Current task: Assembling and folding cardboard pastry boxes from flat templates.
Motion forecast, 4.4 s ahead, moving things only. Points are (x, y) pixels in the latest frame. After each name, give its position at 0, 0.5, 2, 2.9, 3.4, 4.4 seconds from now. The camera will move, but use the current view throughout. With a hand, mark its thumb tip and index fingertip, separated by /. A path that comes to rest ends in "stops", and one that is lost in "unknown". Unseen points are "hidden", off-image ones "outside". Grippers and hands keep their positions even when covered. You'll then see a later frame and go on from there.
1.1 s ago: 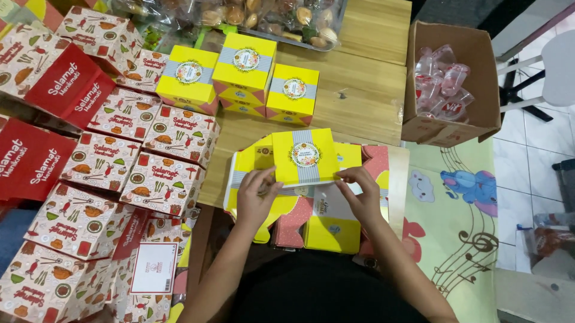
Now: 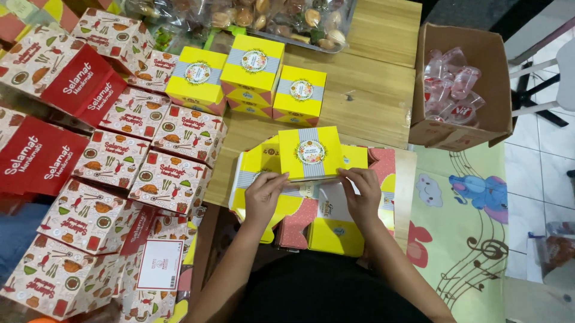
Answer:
yellow pastry box with grey stripe: (311, 155) (311, 156) (331, 94) (305, 80) stops
left hand: (283, 182)/(289, 173) (282, 185)/(290, 178) (310, 175)/(292, 148) (309, 175)/(301, 156) (257, 130)/(247, 114) (218, 101)/(172, 74)
right hand: (343, 175)/(341, 170) (344, 174)/(342, 172) (345, 114)/(358, 103) (321, 88)/(327, 82) (320, 96)/(329, 88) (309, 105)/(324, 88)

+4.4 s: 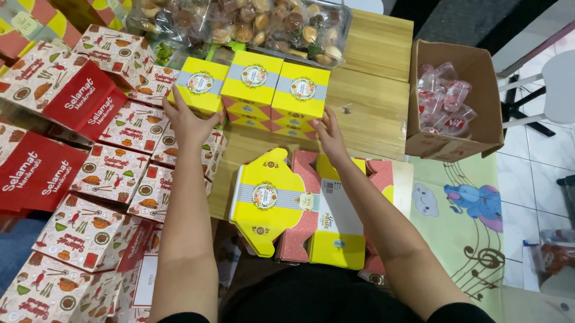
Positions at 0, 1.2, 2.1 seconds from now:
left hand: (217, 114)/(173, 88) (205, 188)/(172, 175) (195, 201)/(165, 193)
right hand: (308, 119)/(322, 102) (300, 130)/(319, 105) (304, 136)/(325, 109)

